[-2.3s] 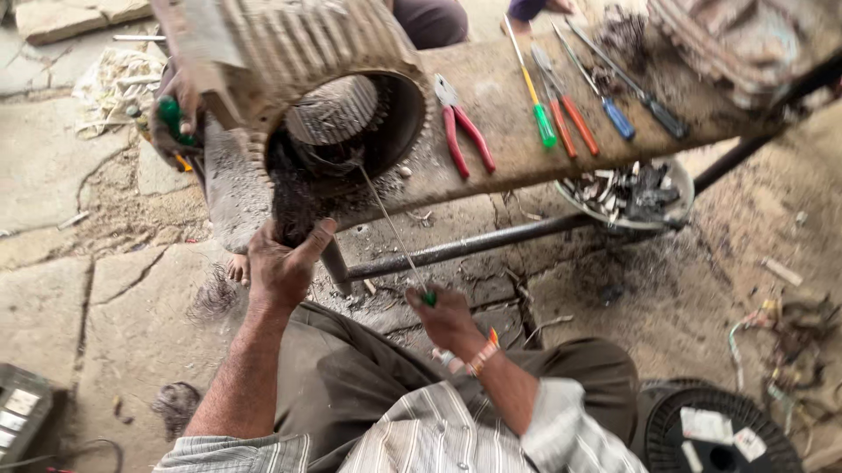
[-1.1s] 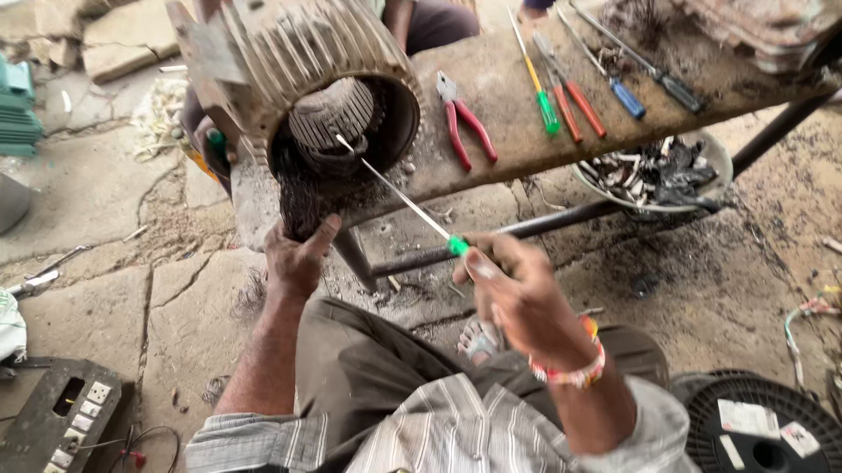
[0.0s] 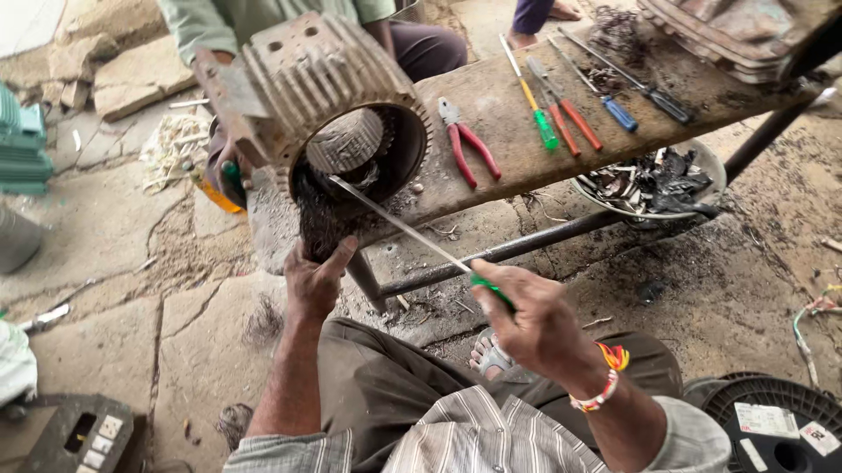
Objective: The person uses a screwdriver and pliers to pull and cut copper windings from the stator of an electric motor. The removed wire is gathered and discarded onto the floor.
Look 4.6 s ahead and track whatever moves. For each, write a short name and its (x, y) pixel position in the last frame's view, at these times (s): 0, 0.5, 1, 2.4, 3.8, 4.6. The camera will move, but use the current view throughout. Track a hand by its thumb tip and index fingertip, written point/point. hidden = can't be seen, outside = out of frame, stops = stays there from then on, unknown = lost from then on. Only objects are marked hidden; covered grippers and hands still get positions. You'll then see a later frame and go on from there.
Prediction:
long green-handled screwdriver: (424, 240) (426, 213) (416, 211) (451, 129) (365, 288) (369, 280)
bundle of blackened copper windings: (320, 221) (321, 220) (326, 218) (349, 219) (332, 220) (335, 220)
left hand: (352, 241)/(344, 250) (355, 241)/(347, 254) (359, 238)/(351, 242) (370, 243)/(359, 237) (363, 240)/(356, 252) (367, 240)/(359, 249)
right hand: (482, 294)/(479, 265) (476, 248)/(472, 222) (473, 235)/(470, 218) (531, 31)/(489, 56) (356, 388)/(366, 358) (356, 362)/(371, 353)

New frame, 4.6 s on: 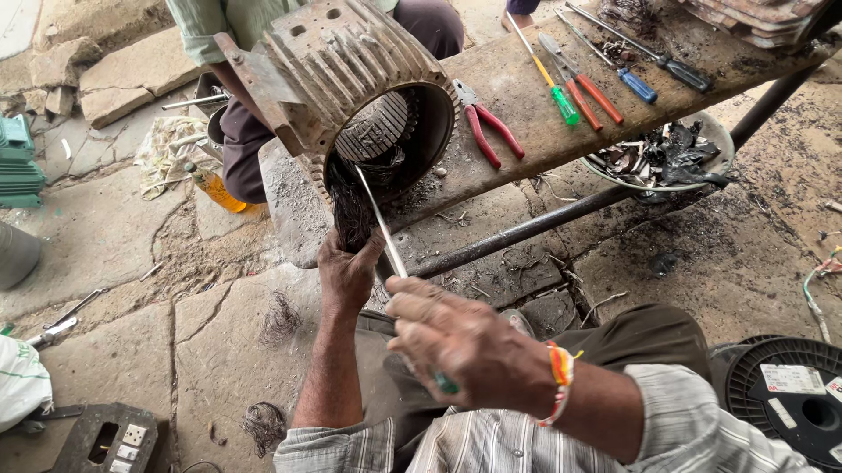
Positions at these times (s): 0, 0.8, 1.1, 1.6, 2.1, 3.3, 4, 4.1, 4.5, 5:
long green-handled screwdriver: (399, 263) (335, 263) (357, 237) (401, 210) (522, 174) (523, 110) (471, 202) (472, 187) (463, 142) (605, 127)
bundle of blackened copper windings: (350, 210) (359, 196) (362, 202) (343, 198) (347, 203) (331, 201) (336, 202) (338, 204) stops
left hand: (383, 228)/(374, 238) (373, 223)/(365, 213) (377, 225)/(363, 217) (371, 219)/(357, 212) (378, 218)/(369, 219) (368, 218)/(357, 231) (371, 220)/(364, 228) stops
right hand: (392, 344)/(406, 335) (342, 325)/(334, 324) (358, 279)/(350, 269) (427, 260)/(420, 254) (588, 181)/(557, 188) (604, 41)/(560, 97) (547, 211)/(497, 220) (549, 192)/(494, 210) (507, 124)/(471, 137) (669, 134)/(623, 142)

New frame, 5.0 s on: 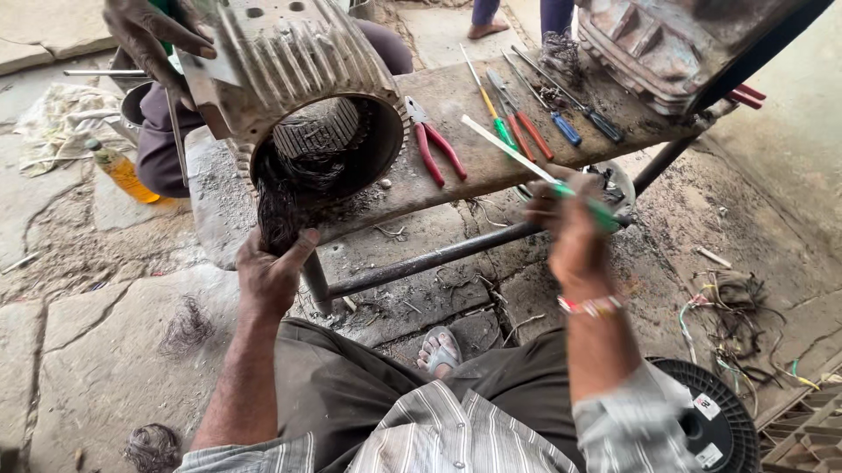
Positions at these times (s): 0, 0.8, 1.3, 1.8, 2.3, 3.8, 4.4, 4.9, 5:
long green-handled screwdriver: (537, 169) (485, 133) stops
red-handled combination pliers: (430, 139) (426, 141) (444, 226) (357, 213) (334, 178) (342, 195) (353, 201) (351, 187) (351, 187)
left hand: (312, 233)/(302, 242) (310, 236)/(302, 235) (311, 233)/(303, 231) (311, 229)/(299, 229) (310, 225)/(298, 220) (316, 234)/(308, 234) (319, 235)/(311, 235) stops
right hand: (588, 183)/(551, 185) (424, 175)/(428, 160) (437, 249)/(426, 243) (359, 264)/(349, 246) (345, 234)/(349, 212) (365, 247)/(372, 239) (366, 232)/(365, 239) (363, 215)/(374, 230) (360, 216)/(377, 230)

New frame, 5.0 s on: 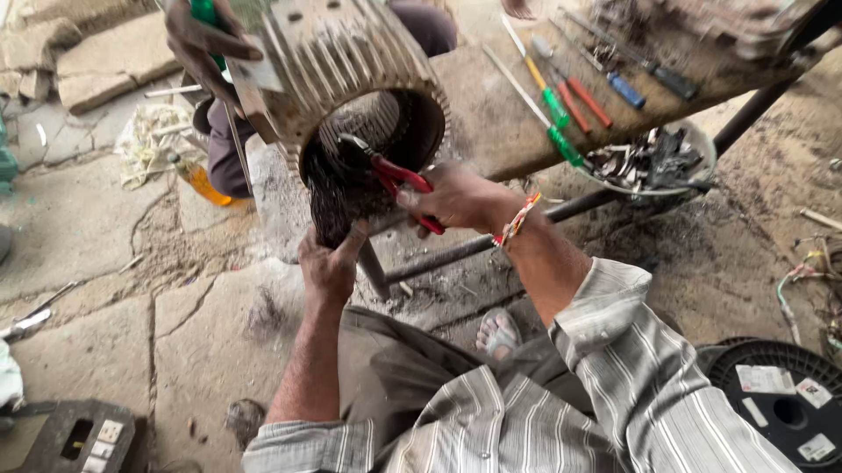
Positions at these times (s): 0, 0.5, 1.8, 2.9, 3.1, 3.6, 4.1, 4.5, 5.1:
red-handled combination pliers: (391, 176) (389, 175) (385, 166) (435, 171) (421, 179) (403, 179) (384, 181) (385, 172) (369, 171)
bundle of blackened copper windings: (330, 206) (326, 208) (326, 204) (318, 205) (313, 204) (323, 206) (322, 205) (325, 200) (329, 200)
left hand: (364, 223)/(355, 233) (358, 222)/(352, 230) (358, 220)/(351, 233) (349, 222)/(339, 239) (349, 223)/(341, 238) (355, 224)/(351, 229) (353, 222)/(343, 223) (356, 218)/(342, 213) (365, 231)/(342, 210)
right hand: (401, 206)/(418, 219) (404, 196)/(404, 211) (393, 214)/(400, 219) (465, 180)/(443, 185) (433, 204)/(414, 199) (406, 231)/(406, 227) (417, 194)/(411, 203) (411, 214)/(422, 216) (401, 213)/(408, 205)

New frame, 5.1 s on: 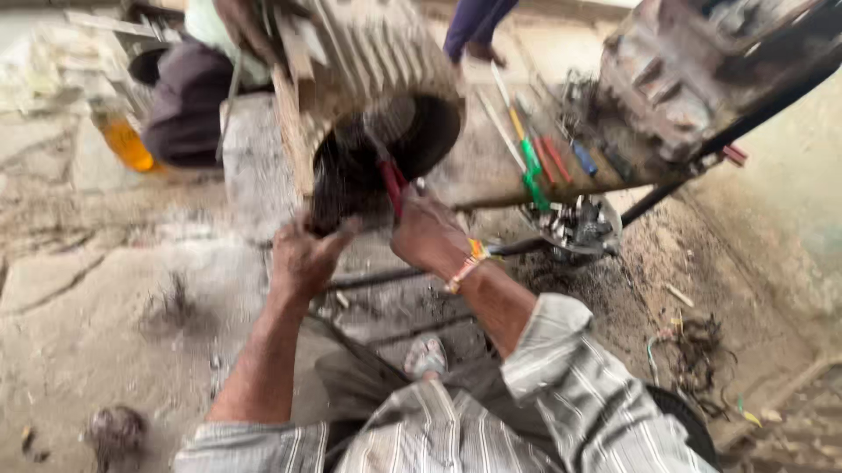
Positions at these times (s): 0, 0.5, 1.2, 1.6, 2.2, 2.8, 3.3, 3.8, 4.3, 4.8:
long green-handled screwdriver: (514, 154) (514, 154) (514, 154) (514, 154) (557, 202) (472, 228) (475, 226) (474, 221) (472, 219) (354, 242)
red-handled combination pliers: (391, 175) (435, 167) (491, 232) (500, 169) stops
bundle of blackened copper windings: (329, 193) (348, 198) (329, 200) (330, 200) (320, 197) (318, 192) (333, 201) (338, 202) (337, 201) (331, 194)
left hand: (359, 232)/(340, 206) (374, 222)/(361, 213) (359, 222)/(344, 226) (359, 227)/(340, 237) (350, 226)/(334, 236) (348, 224)/(330, 236) (362, 226)/(350, 227) (368, 228)/(350, 232) (368, 226)/(349, 230) (363, 221)/(351, 224)
right hand: (399, 222)/(404, 217) (410, 196)/(408, 205) (476, 258)/(465, 264) (483, 202)/(491, 191) (589, 243)/(590, 235) (525, 266)/(531, 253) (520, 263)/(530, 244) (519, 255)/(524, 235) (512, 249)/(516, 237) (331, 349)/(347, 339)

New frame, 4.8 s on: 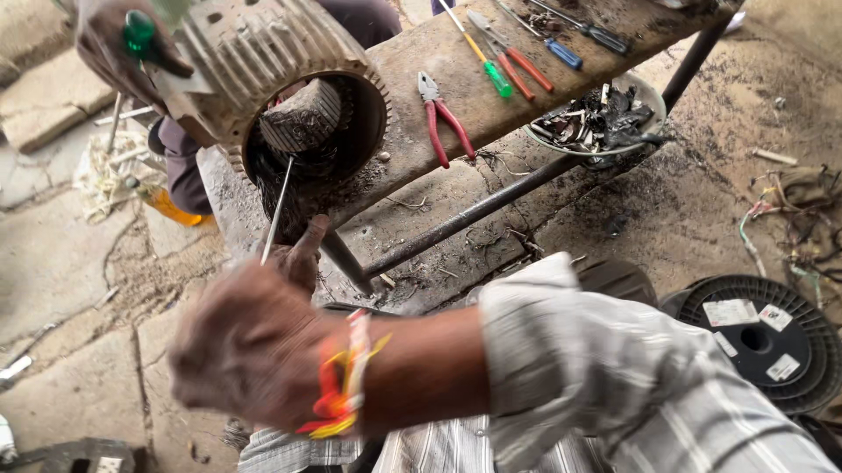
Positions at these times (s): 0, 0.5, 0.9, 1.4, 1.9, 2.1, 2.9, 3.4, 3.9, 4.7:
long green-handled screwdriver: (268, 250) (282, 254) (331, 206) (384, 200) (454, 180) (437, 196) (383, 198) (396, 178) (410, 194) (363, 233)
right hand: (261, 358)/(264, 346) (250, 338)/(272, 327) (324, 264)/(322, 263) (415, 234)/(408, 219) (495, 207)/(486, 196) (479, 239)/(478, 225) (426, 251)/(431, 237) (429, 222)/(424, 203) (463, 253)/(460, 222) (401, 298)/(402, 250)

